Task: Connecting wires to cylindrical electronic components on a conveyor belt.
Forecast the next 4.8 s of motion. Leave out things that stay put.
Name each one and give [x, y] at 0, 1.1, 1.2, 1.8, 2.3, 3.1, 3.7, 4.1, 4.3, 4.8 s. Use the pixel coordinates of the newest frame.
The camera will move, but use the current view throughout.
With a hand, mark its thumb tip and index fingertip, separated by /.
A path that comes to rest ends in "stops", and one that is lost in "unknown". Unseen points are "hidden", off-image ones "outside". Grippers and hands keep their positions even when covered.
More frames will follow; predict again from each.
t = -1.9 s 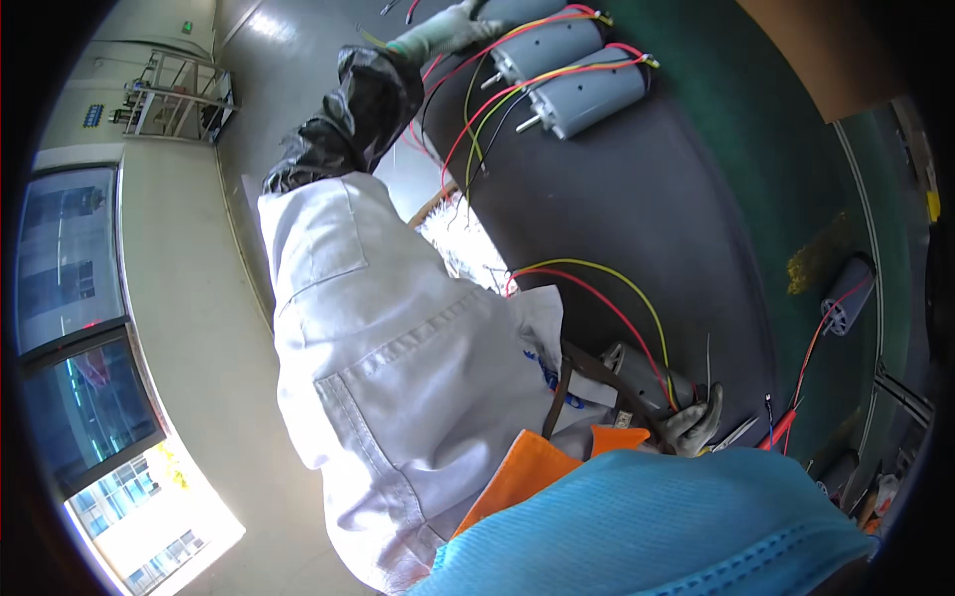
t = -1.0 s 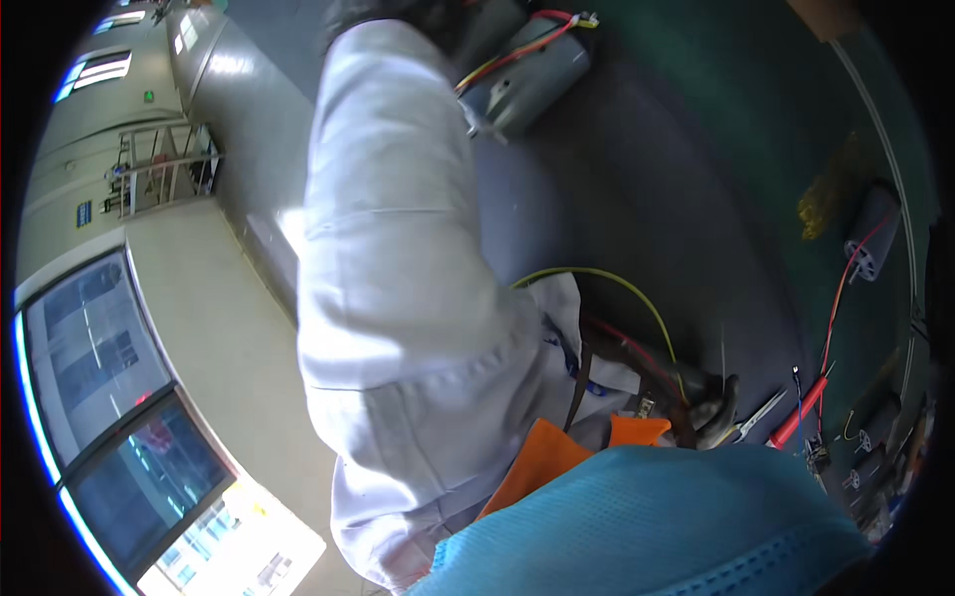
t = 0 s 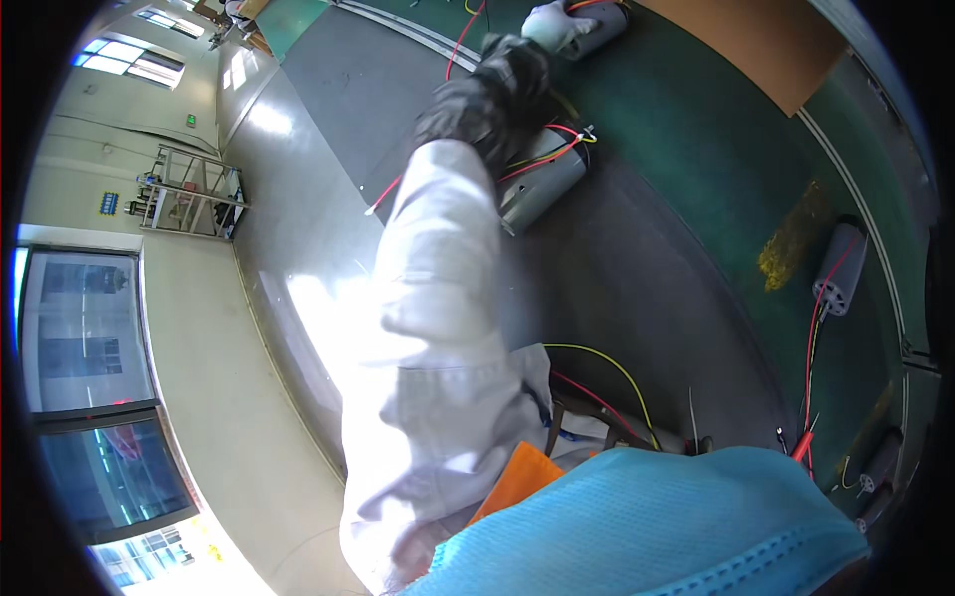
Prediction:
gray cylindrical motor with wires: [543, 180] [635, 59] [652, 51] [678, 105] [720, 256] hidden hidden hidden hidden hidden
gray cylindrical motor with wires: [626, 434] [626, 434] [626, 434] [628, 441] [624, 432] [627, 431] [627, 431] [627, 431] [646, 404] [715, 141]
scissors with yellow handle: [732, 472] [732, 472] [732, 472] [725, 476] [720, 478] [682, 506] [713, 479] [724, 478] stops
left hand: [582, 18]/[562, 1] [636, 76]/[608, 25] [638, 48]/[607, 6] [644, 448]/[694, 401] [676, 442]/[688, 445] [774, 440]/[772, 437] [533, 425]/[549, 410] [608, 386]/[646, 343] [623, 426]/[656, 361] [734, 117]/[711, 82]
right hand: [676, 459]/[705, 442] [682, 462]/[701, 441] [682, 457]/[702, 436] [722, 492]/[743, 474] [701, 484]/[727, 478] [678, 523]/[694, 486] [710, 488]/[736, 475] [659, 468]/[641, 458] [666, 418]/[650, 400] [709, 328]/[711, 297]

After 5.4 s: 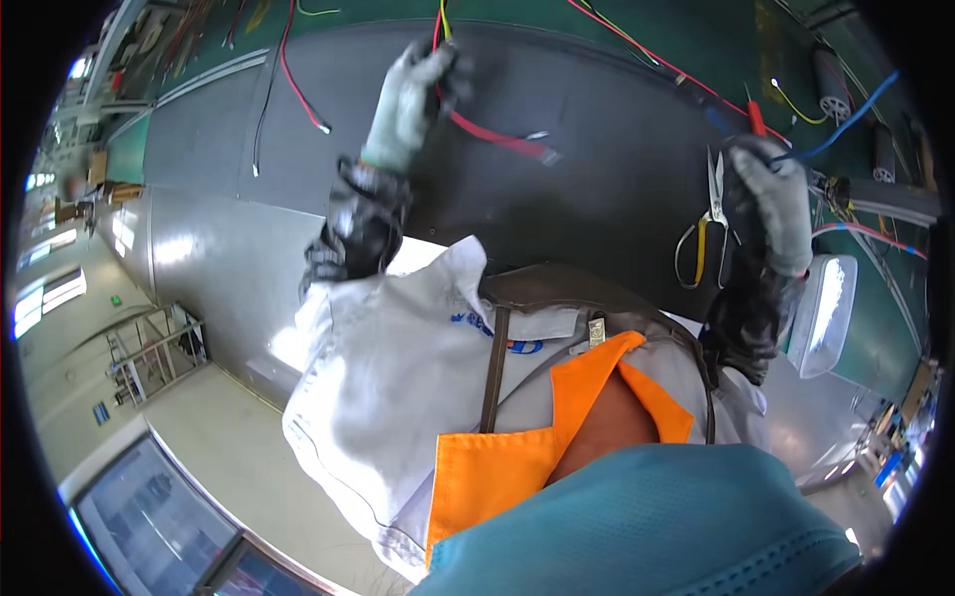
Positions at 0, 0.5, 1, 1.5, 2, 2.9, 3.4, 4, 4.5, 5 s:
red and white test probe: [758, 122] [758, 122] [758, 122] [758, 122] [758, 122] [533, 2] outside [773, 136] stops
blue test cable with connector: [806, 153] [708, 237] [725, 268] [696, 321] [655, 314] [691, 207] [687, 225] [713, 224] [824, 145] [824, 145]
left hand: [438, 57]/[446, 42] [486, 187]/[503, 185] [547, 81]/[568, 100] [548, 85]/[572, 82] [542, 110]/[569, 112] [474, 85]/[512, 86] [484, 107]/[512, 92] [504, 82]/[542, 93] [416, 38]/[400, 39] outside
right hand: [726, 152]/[718, 141] [594, 189]/[573, 157] [601, 158]/[609, 113] [594, 147]/[600, 100] [573, 137]/[579, 85] [592, 26]/[582, 5] [546, 12]/[548, 8] [678, 184]/[696, 115] [647, 153]/[650, 133] [595, 128]/[585, 104]

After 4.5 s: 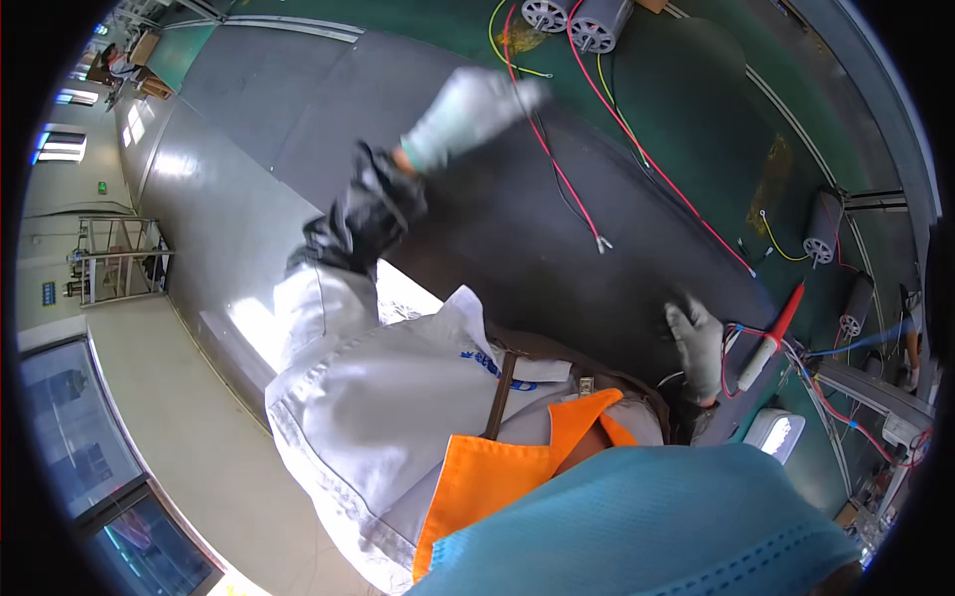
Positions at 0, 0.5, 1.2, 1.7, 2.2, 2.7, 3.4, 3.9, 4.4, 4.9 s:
gray cylindrical motor with wires: [548, 10] [557, 11] [296, 64] [286, 83] stops
gray cylindrical motor with wires: [600, 21] [600, 21] [600, 21] [600, 21] [580, 21] [609, 82] [595, 273] [617, 287] [582, 240] [572, 309]
left hand: [537, 110]/[518, 99] [560, 7]/outside [299, 80]/[288, 48] [323, 90]/[316, 67] [301, 124]/[307, 107] [571, 57]/[582, 64] [573, 228]/[578, 238] [609, 214]/[585, 227] [607, 179]/[584, 162] [591, 249]/[587, 228]
right hand: [674, 305]/[683, 286] [643, 267]/[644, 241] [668, 269]/[664, 250] [661, 254]/[658, 234] [577, 34]/[600, 19] [628, 117]/[638, 79] [626, 286]/[652, 243] [463, 311]/[466, 306] [692, 421]/[692, 403] [784, 422]/[786, 422]

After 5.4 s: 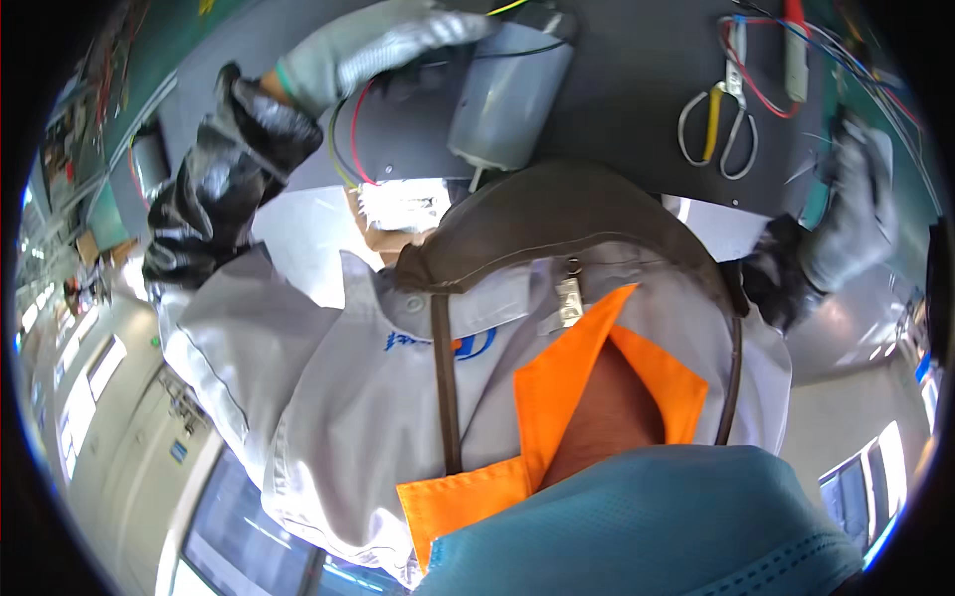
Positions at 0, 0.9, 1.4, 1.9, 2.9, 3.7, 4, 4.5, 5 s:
gray cylindrical motor with wires: [510, 94] [506, 110] [514, 108] [529, 114] [543, 113] [527, 111] [533, 111] [544, 106] outside
scissors with yellow handle: [731, 86] [731, 86] [731, 86] [731, 86] [731, 86] [731, 86] [720, 152] [683, 121] [696, 99]
white cable tie: hidden [497, 59] [530, 16] [563, 26] [572, 15] [589, 18] [582, 24] [572, 34] hidden
white cable tie: hidden [635, 71] hidden hidden [625, 42] [663, 61] [644, 78] stops
left hand: [467, 24]/[464, 53] [477, 20]/[475, 70] [497, 35]/[497, 24] [531, 28]/[535, 8] [559, 46]/[552, 32] [530, 53]/[533, 15] [598, 13]/[597, 14] outside outside
right hand: [854, 142]/[859, 117] [563, 88]/[555, 61] [569, 11]/outside outside outside [675, 104]/[689, 71] [690, 197]/[728, 164] [672, 153]/[685, 108] [657, 114]/[675, 95]

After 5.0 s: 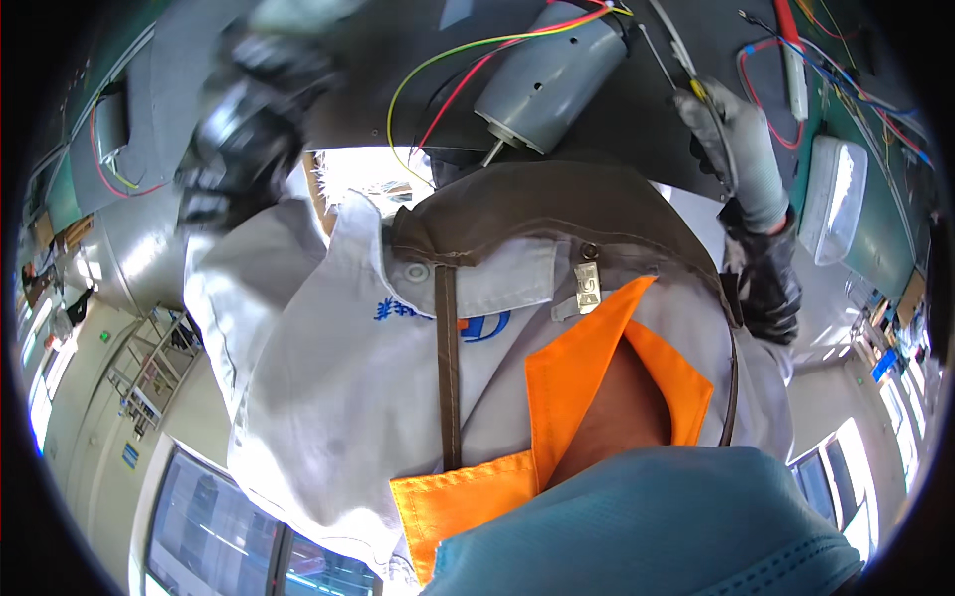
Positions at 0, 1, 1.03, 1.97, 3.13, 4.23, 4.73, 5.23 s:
scissors with yellow handle: [695, 82] [673, 62] stops
red and white test probe: [791, 45] [791, 45] [791, 45] [791, 45] [791, 45] outside outside [753, 7]
blue test cable with connector: [858, 86] [858, 86] [858, 86] [811, 255] [763, 156] [861, 201] [821, 139] [906, 149]
left hand: outside outside outside [499, 24]/outside [487, 8]/outside [462, 17]/outside [471, 1]/outside [395, 26]/[416, 44]
right hand: [653, 95]/[666, 77] [778, 41]/[774, 31] [818, 68]/[818, 63] [635, 60]/[627, 7] [607, 38]/outside outside [747, 16]/outside [635, 100]/[590, 53]

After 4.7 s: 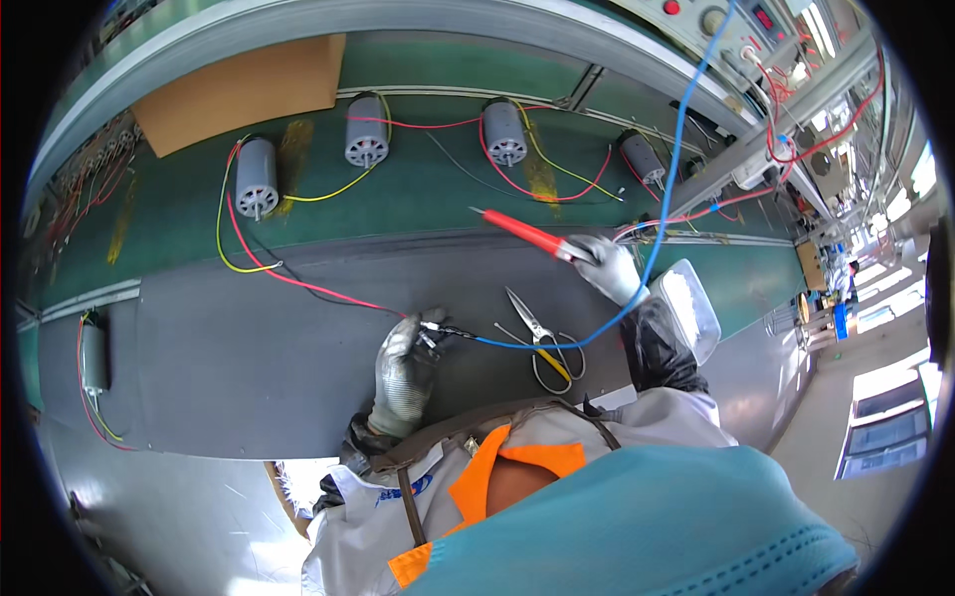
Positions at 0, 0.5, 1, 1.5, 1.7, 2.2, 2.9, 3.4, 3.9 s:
gray cylindrical motor with wires: [257, 176] [257, 176] [251, 220] [170, 320] [133, 344] [115, 360] stops
gray cylindrical motor with wires: [367, 128] [367, 128] [367, 128] [346, 137] [345, 135] [351, 261] [419, 391] [443, 351] [461, 367]
red and white test probe: [540, 238] [580, 248] stops
blue test cable with connector: [619, 316] [654, 271] [640, 209] [640, 209] [640, 209] [640, 209] hidden hidden hidden
left hand: [412, 326]/[433, 313] [373, 345]/[382, 357] [255, 165]/[225, 170] [177, 362]/[135, 317] [137, 366]/[101, 329] [325, 246]/[303, 206] [415, 418]/[434, 390] [432, 396]/[453, 368] [396, 319]/[391, 321]
right hand: [573, 263]/[569, 239] [514, 364]/[484, 348] [363, 166]/[375, 142] [347, 154]/[361, 124] [353, 154]/[367, 119] [388, 294]/[385, 246] [422, 324]/[403, 290] [479, 268]/[448, 261] [356, 492]/[346, 485]

